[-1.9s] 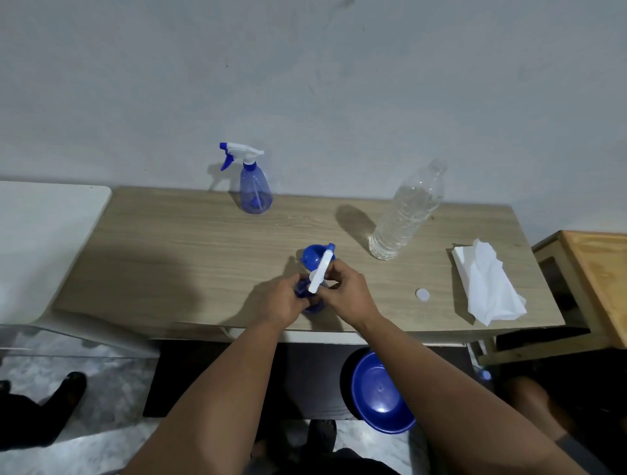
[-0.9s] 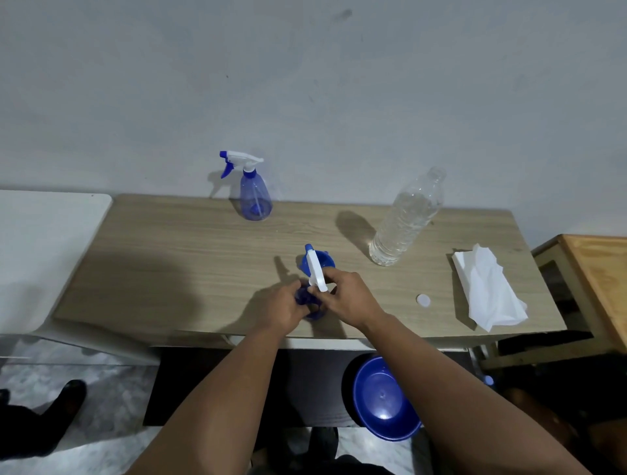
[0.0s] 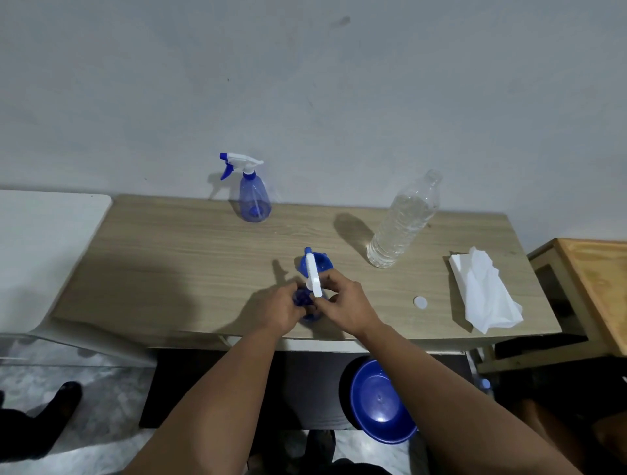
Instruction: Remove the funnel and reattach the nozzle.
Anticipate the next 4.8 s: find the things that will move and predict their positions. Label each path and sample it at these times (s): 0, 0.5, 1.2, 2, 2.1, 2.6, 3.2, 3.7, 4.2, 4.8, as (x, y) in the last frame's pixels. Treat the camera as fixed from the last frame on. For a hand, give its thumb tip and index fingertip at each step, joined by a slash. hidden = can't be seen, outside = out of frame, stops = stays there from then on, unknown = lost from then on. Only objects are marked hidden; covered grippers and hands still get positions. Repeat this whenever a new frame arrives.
round dark blue spray bottle: (308, 306) (308, 307) (308, 306) (306, 305) (307, 307) (306, 305) (307, 307) (309, 342) (274, 373) (263, 369)
white and blue spray nozzle: (312, 272) (315, 278) (315, 278) (314, 277) (314, 278) (315, 278) (319, 277) (278, 289) (223, 319) (210, 311)
left hand: (312, 308)/(310, 292) (308, 307)/(307, 290) (309, 307)/(307, 289) (311, 304)/(310, 290) (311, 307)/(309, 291) (309, 306)/(310, 291) (303, 309)/(305, 303) (231, 321)/(218, 303) (179, 323)/(156, 302) (169, 319)/(150, 300)
right hand: (315, 298)/(313, 285) (314, 298)/(316, 284) (317, 303)/(320, 288) (302, 300)/(308, 281) (307, 298)/(307, 286) (305, 296)/(306, 287) (305, 291)/(321, 276) (277, 297)/(268, 302) (222, 325)/(236, 336) (214, 317)/(228, 326)

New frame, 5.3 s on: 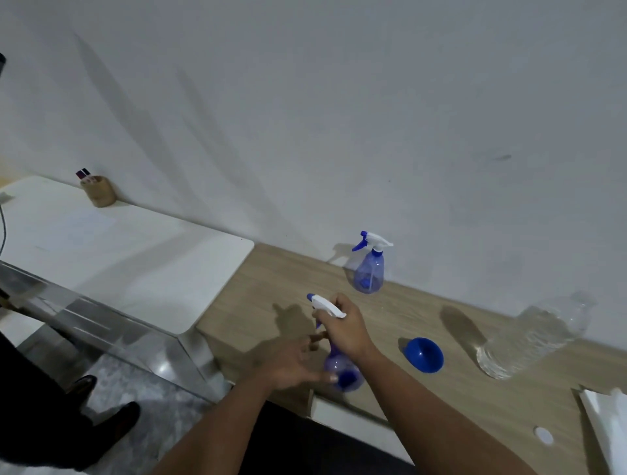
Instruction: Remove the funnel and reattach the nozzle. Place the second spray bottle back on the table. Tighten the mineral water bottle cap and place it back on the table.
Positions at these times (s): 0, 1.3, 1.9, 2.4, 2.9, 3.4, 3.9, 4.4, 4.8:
round dark blue spray bottle: (342, 369) (328, 269) stops
white and blue spray nozzle: (326, 307) (327, 237) stops
white bottle cap: (544, 436) (544, 436) (544, 436) (556, 405) (569, 372) (588, 296) (578, 296) (582, 297) (584, 300)
left hand: (335, 381)/(326, 343) (323, 270)/(323, 260) (395, 325)/(395, 313) (562, 356)/(524, 300) (596, 345)/(554, 296) (596, 344)/(550, 296) (598, 345)/(555, 299) stops
right hand: (318, 316)/(329, 317) (327, 260)/(329, 250) (422, 348)/(418, 343) (548, 430)/(548, 418) (569, 375)/(571, 370) (596, 302)/(588, 286) (577, 296)/(593, 297) (573, 295)/(586, 301) (576, 294)/(597, 304)

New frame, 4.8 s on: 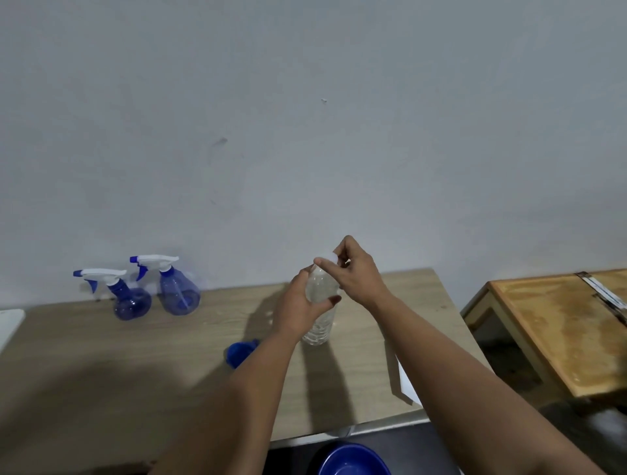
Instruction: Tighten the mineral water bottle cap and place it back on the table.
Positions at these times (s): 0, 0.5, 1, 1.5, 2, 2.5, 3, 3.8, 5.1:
small blue funnel: (240, 354) (240, 354) (250, 359) (259, 338) (268, 334) (264, 358) (261, 359) (260, 304) (262, 295)
clear plastic water bottle: (320, 302) (320, 301) (316, 298) (314, 298) (317, 297) (315, 298) (321, 299) (308, 269) (291, 261)
white bottle cap: (329, 260) (327, 259) (323, 257) (322, 258) (326, 257) (323, 260) (327, 261) (313, 230) (293, 222)
left hand: (343, 296)/(318, 266) (341, 296)/(315, 265) (267, 341)/(242, 340) (266, 341)/(256, 342) (272, 332)/(270, 330) (272, 353)/(258, 341) (268, 374)/(253, 343) (266, 315)/(252, 293) (285, 327)/(266, 306)
right hand: (317, 259)/(337, 260) (317, 258)/(327, 255) (313, 261)/(323, 259) (314, 264)/(323, 262) (320, 269)/(326, 272) (312, 275)/(324, 272) (302, 310)/(324, 285) (293, 279)/(312, 259) (314, 286)/(348, 258)

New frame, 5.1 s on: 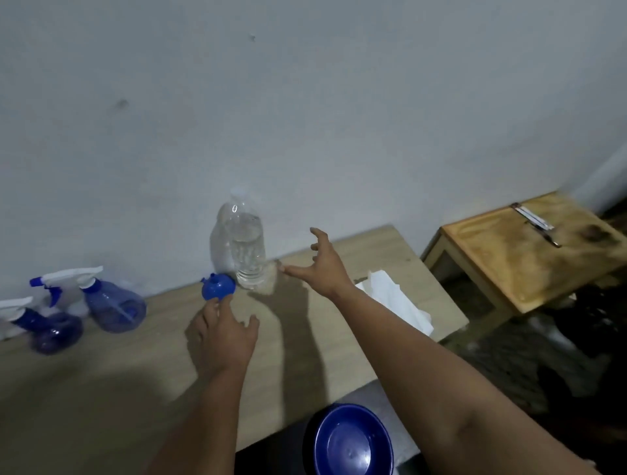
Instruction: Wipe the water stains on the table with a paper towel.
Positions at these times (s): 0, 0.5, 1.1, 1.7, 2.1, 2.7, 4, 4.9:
white paper towel sheet: (397, 302) (395, 309) (393, 307) (392, 311) (342, 288) (192, 358) outside outside
left hand: (255, 319)/(229, 300) (411, 333)/(403, 312) (407, 324)/(403, 315) (387, 313)/(395, 299) (338, 294)/(346, 282) (171, 367)/(163, 368) outside outside
right hand: (280, 268)/(311, 230) (416, 287)/(431, 276) (424, 307)/(434, 298) (410, 301)/(411, 302) (357, 298)/(348, 306) (180, 366)/(172, 356) outside outside

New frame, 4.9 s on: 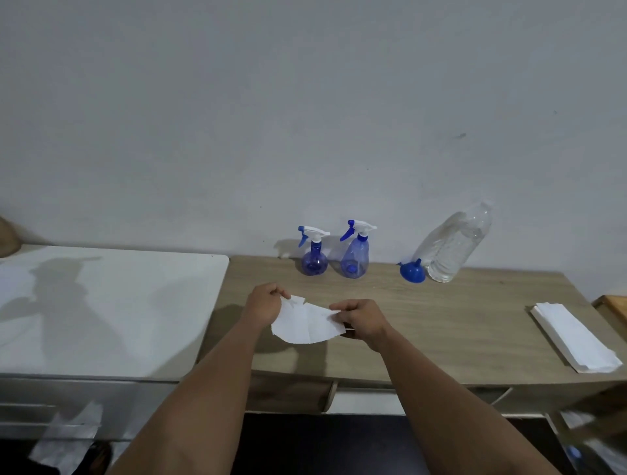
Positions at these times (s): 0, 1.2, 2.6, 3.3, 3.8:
white paper towel sheet: (307, 322) (266, 297) (470, 300) (463, 348) (330, 327)
left hand: (271, 295)/(287, 299) (236, 284)/(235, 279) (332, 307)/(320, 291) (317, 316)/(297, 304) (215, 324)/(198, 311)
right hand: (335, 320)/(330, 313) (290, 283)/(294, 276) (441, 307)/(461, 294) (419, 348)/(456, 342) (284, 327)/(325, 316)

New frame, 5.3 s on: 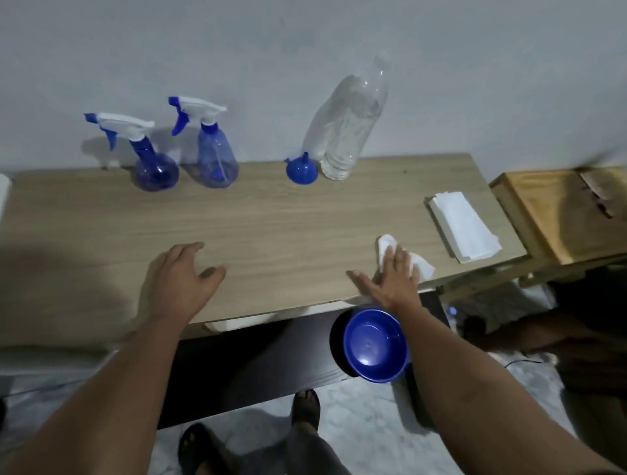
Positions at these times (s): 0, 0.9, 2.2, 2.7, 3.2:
white paper towel sheet: (404, 260) (105, 316) (540, 433) (564, 442) hidden
left hand: (224, 268)/(201, 249) (4, 319)/outside (541, 414)/(534, 412) (575, 438)/(564, 412) (564, 433)/(556, 419)
right hand: (356, 271)/(394, 247) (101, 358)/(83, 335) (541, 425)/(537, 417) (563, 462)/(576, 462) (557, 443)/(556, 437)

